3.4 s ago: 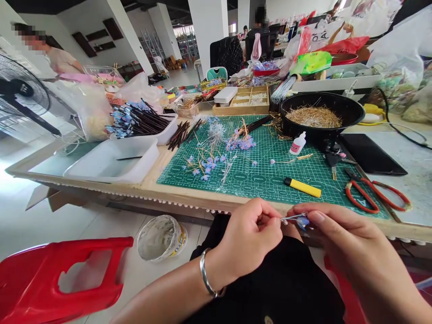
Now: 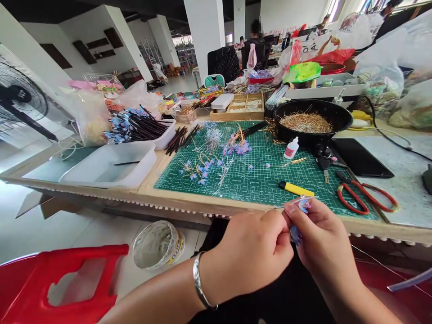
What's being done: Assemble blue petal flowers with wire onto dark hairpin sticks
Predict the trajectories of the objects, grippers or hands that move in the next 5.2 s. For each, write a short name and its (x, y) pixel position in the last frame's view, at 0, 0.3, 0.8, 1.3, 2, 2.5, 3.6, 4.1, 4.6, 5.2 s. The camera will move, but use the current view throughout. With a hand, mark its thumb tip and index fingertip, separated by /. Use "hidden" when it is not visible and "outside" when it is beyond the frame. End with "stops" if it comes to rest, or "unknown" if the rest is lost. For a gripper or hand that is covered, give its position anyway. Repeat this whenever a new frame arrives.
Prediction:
blue petal flower sprig on wire stem: (303, 206) (313, 209) (303, 214) (281, 208) (279, 205) (292, 219) (279, 230) (267, 212) (273, 230) (276, 208)
left hand: (279, 233)/(280, 240) (288, 241)/(286, 251) (280, 215)/(283, 222) (265, 205)/(268, 214) (262, 207)/(261, 213) (270, 217)/(270, 224) (275, 239)/(265, 229) (267, 217)/(260, 217) (268, 231)/(263, 236) (264, 212)/(264, 214)
right hand: (284, 202)/(287, 211) (294, 204)/(302, 222) (287, 210)/(302, 236) (280, 201)/(293, 219) (281, 204)/(280, 221) (271, 212)/(277, 227) (282, 237)/(285, 244) (278, 228)/(278, 232) (272, 220)/(272, 225) (281, 213)/(282, 222)

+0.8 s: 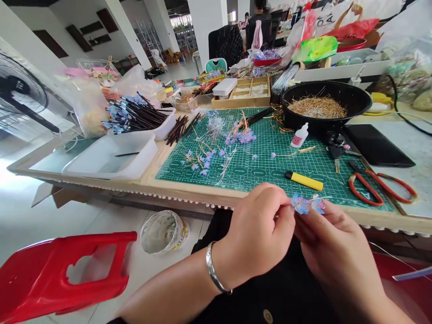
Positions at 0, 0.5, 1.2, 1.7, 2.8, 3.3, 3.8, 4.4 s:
blue petal flower sprig on wire stem: (315, 206) (289, 199) (287, 197) (302, 211) (286, 222) (273, 204) (279, 222) (284, 199)
left hand: (288, 207)/(292, 214) (271, 196)/(274, 206) (268, 198)/(267, 204) (277, 209)/(277, 216) (282, 231)/(271, 221) (273, 208)/(265, 209) (273, 223)/(268, 228) (270, 204)/(270, 205)
right hand: (297, 202)/(312, 229) (288, 192)/(302, 211) (290, 195)/(287, 213) (278, 203)/(284, 219) (290, 230)/(292, 237) (285, 220)/(285, 225) (279, 211)/(278, 217) (290, 205)/(290, 214)

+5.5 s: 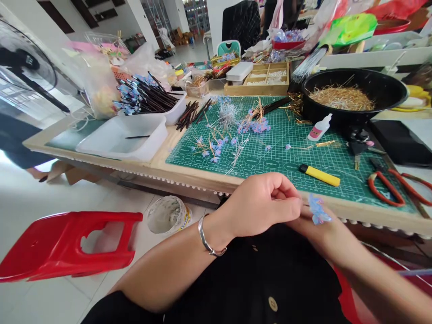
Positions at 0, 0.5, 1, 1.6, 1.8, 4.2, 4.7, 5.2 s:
blue petal flower sprig on wire stem: (318, 211) (320, 195) (315, 177) (333, 201) (364, 224) (344, 180) (336, 186) (330, 192)
left hand: (301, 205)/(296, 203) (308, 201)/(303, 200) (298, 178)/(298, 183) (303, 205)/(302, 208) (316, 213)/(318, 219) (324, 186)/(329, 180) unknown
right hand: (287, 206)/(282, 221) (310, 220)/(295, 222) (300, 223)/(286, 217) (347, 219)/(327, 215) (313, 191)/(302, 206) unknown

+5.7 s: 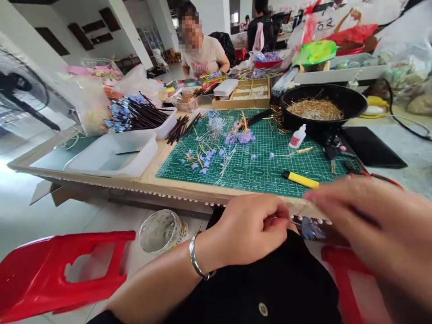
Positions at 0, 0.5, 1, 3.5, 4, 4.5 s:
blue petal flower sprig on wire stem: (312, 229) (331, 247) (314, 259) (278, 216) (280, 211) (272, 188)
thin white thread: hidden hidden hidden hidden (299, 238) (295, 205)
left hand: (283, 228)/(285, 233) (291, 227)/(294, 237) (285, 239)/(290, 244) (282, 222)/(296, 219) (287, 220)/(296, 217) (280, 187)/(297, 190)

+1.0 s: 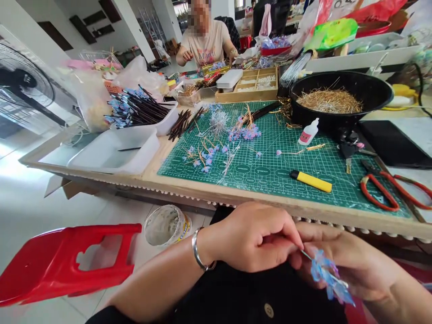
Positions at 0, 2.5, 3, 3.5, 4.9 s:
blue petal flower sprig on wire stem: (329, 274) (286, 225) (289, 219) (280, 190) hidden
thin white thread: hidden hidden (313, 254) (306, 210) (298, 218)
left hand: (293, 248)/(299, 255) (291, 232)/(309, 231) (298, 231)/(309, 229) (289, 189)/(309, 193) (287, 186)/(310, 188)

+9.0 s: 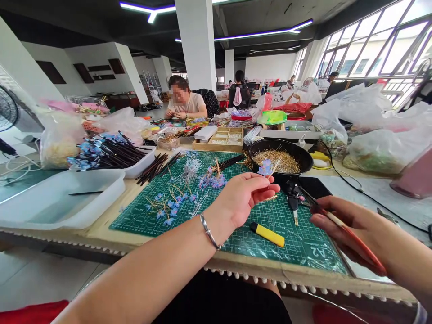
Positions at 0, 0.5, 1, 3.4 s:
blue petal flower sprig on wire stem: (266, 168) (280, 158) (279, 148) outside
red-handled scissors: (337, 225) (306, 191) (299, 172) (280, 279)
left hand: (269, 182)/(269, 183) (283, 170)/(283, 170) (281, 159)/(283, 158) outside
right hand: (305, 213)/(307, 210) (282, 188)/(294, 193) (276, 167)/(286, 174) unknown

